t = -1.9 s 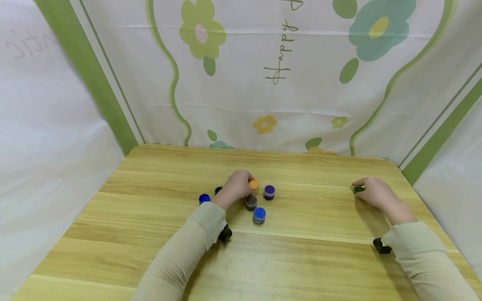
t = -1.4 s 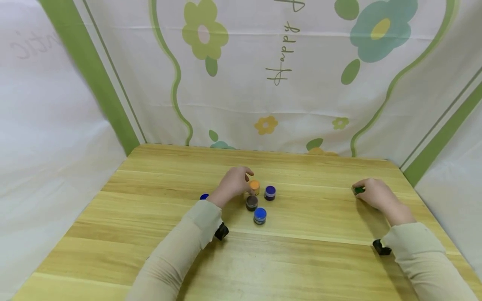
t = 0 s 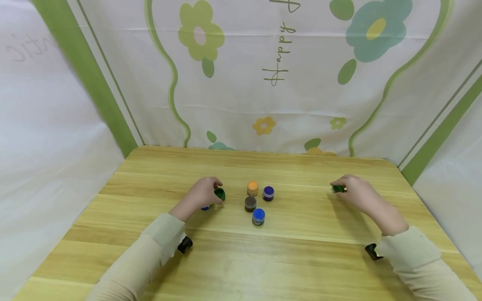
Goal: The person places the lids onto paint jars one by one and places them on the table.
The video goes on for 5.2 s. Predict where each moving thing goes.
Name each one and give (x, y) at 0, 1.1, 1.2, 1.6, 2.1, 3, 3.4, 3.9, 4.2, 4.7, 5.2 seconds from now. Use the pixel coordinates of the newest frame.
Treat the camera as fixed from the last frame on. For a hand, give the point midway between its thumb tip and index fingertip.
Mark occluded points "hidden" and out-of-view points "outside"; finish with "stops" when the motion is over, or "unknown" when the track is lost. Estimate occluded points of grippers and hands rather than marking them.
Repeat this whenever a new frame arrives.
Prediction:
green paint jar: (219, 196) (226, 190) (227, 190) (234, 190) (246, 192) (256, 197) (258, 197) (260, 196) stops
green jar lid: (338, 188) (307, 187) (303, 187) (288, 188) (269, 190) (261, 192) (264, 193) (265, 193) stops
left hand: (222, 196) (229, 192) (230, 192) (237, 193) (249, 195) (261, 198) (264, 198) (266, 198) stops
right hand: (336, 191) (305, 191) (301, 190) (285, 191) (266, 193) (258, 196) (259, 197) (263, 197) stops

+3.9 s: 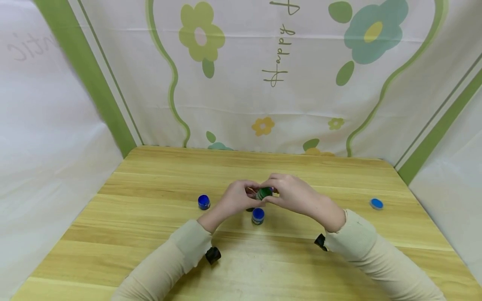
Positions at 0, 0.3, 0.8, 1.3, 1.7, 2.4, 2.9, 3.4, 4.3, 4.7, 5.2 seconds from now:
green paint jar: (261, 196) (262, 197) (262, 196) (264, 196) (264, 194) (265, 195) (264, 194) (263, 192) (254, 185) (243, 190) (239, 203)
green jar lid: (265, 192) (266, 194) (266, 194) (267, 194) (267, 192) (269, 193) (269, 191) (268, 189) (255, 181) (244, 187) (240, 200)
left hand: (266, 197) (267, 198) (268, 198) (268, 198) (269, 197) (270, 197) (270, 196) (269, 194) (257, 186) (246, 193) (242, 207)
right hand: (263, 197) (264, 198) (264, 197) (265, 197) (263, 195) (265, 196) (266, 195) (265, 192) (265, 185) (282, 184) (309, 185)

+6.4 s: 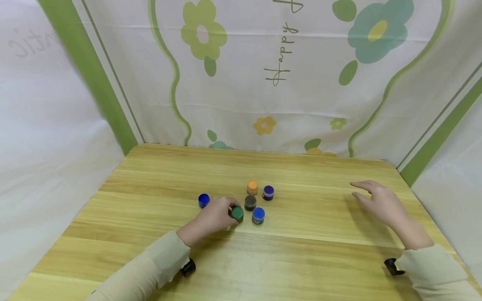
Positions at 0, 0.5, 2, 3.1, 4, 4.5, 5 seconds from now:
dark blue paint jar: (204, 201) (204, 201) (204, 201) (205, 194) (219, 189) (235, 189) (247, 194)
light blue jar lid: hidden hidden (377, 203) (361, 197) (322, 191) (296, 189) (274, 188)
left hand: (238, 219) (239, 215) (205, 203) (207, 197) (222, 190) (239, 191) (252, 197)
right hand: (355, 191) (365, 193) (376, 204) (359, 199) (319, 193) (292, 192) (270, 192)

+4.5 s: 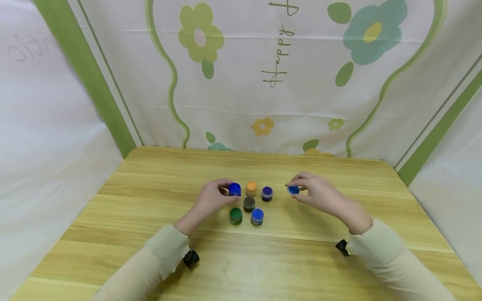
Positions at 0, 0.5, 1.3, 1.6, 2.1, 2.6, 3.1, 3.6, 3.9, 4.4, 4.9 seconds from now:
dark blue paint jar: (234, 191) (246, 195) (252, 200) (252, 201) (254, 201) stops
light blue jar lid: (294, 190) (272, 189) (257, 195) (258, 197) (258, 197) (261, 198) stops
left hand: (238, 192) (250, 198) (257, 202) (258, 203) (260, 202) stops
right hand: (290, 193) (268, 193) (255, 199) stops

